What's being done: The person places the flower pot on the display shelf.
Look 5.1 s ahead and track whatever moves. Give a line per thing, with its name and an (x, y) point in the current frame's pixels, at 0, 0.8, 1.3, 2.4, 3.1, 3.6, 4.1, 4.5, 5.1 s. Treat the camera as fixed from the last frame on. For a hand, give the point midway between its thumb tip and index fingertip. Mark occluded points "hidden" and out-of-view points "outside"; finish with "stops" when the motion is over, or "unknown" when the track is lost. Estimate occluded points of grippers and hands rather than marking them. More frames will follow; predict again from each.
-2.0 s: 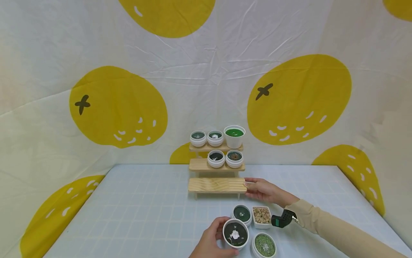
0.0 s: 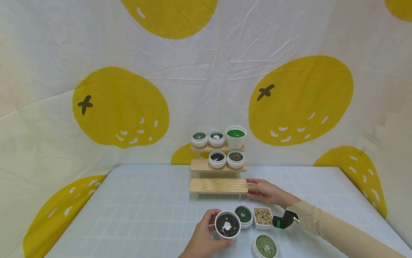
tall white pot with black filling: (227, 225) (213, 199) (206, 184) (197, 162) (198, 159) stops
left hand: (228, 228) (213, 202) (205, 185) (195, 162) (196, 159) (195, 158) (194, 159) (192, 159) (192, 165)

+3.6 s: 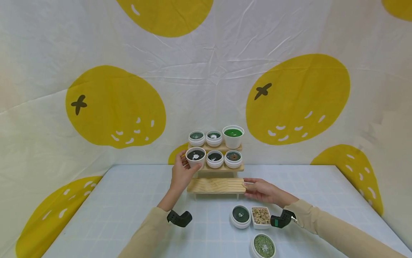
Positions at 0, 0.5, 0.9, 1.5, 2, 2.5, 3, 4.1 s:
left hand: (192, 158) (191, 159) (189, 159) (189, 165) (191, 173) (198, 185) (211, 194) (238, 216)

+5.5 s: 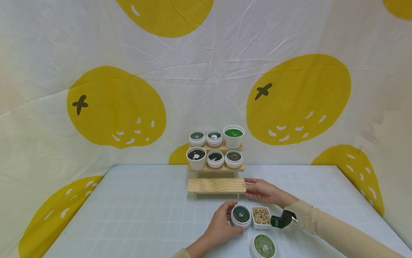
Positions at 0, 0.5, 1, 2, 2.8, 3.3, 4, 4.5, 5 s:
round white pot with dark green filling: (241, 216) (241, 215) (241, 216) (238, 217) (226, 216) (216, 207) (201, 193) (196, 185) (196, 182)
left hand: (242, 218) (242, 219) (242, 220) (241, 221) (228, 220) (217, 211) (202, 196) (196, 187) (195, 184)

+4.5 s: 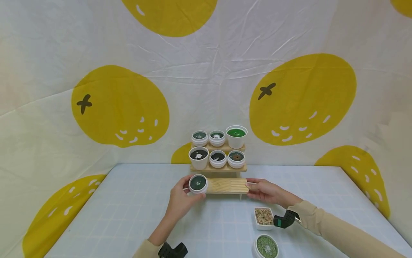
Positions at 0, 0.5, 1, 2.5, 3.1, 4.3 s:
left hand: (198, 186) (198, 184) (197, 182) (195, 183) (193, 185) (251, 234)

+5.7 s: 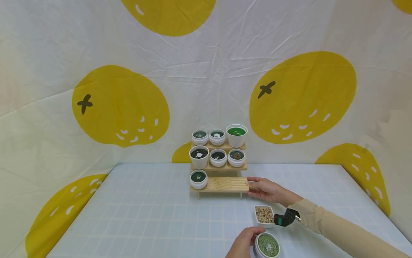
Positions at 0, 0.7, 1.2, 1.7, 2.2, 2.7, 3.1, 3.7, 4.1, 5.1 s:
round white pot with light green filling: (267, 246) (267, 246) (267, 246) (263, 246) (254, 238) (247, 233) (241, 227) (231, 209) (225, 199) (223, 187)
left hand: (266, 247) (269, 246) (269, 247) (265, 247) (256, 240) (249, 236) (244, 230) (233, 211) (227, 202) (225, 189)

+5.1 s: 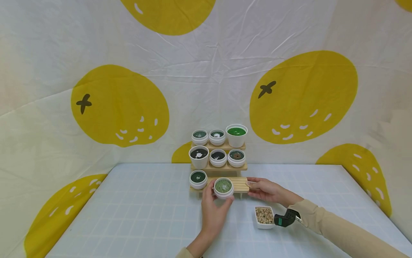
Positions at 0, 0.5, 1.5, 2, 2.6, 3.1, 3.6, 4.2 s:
round white pot with light green filling: (223, 188) (223, 185) (222, 182) (222, 180) stops
left hand: (225, 190) (224, 187) (221, 186) (221, 188) (220, 190) (219, 190) (231, 202) (254, 220)

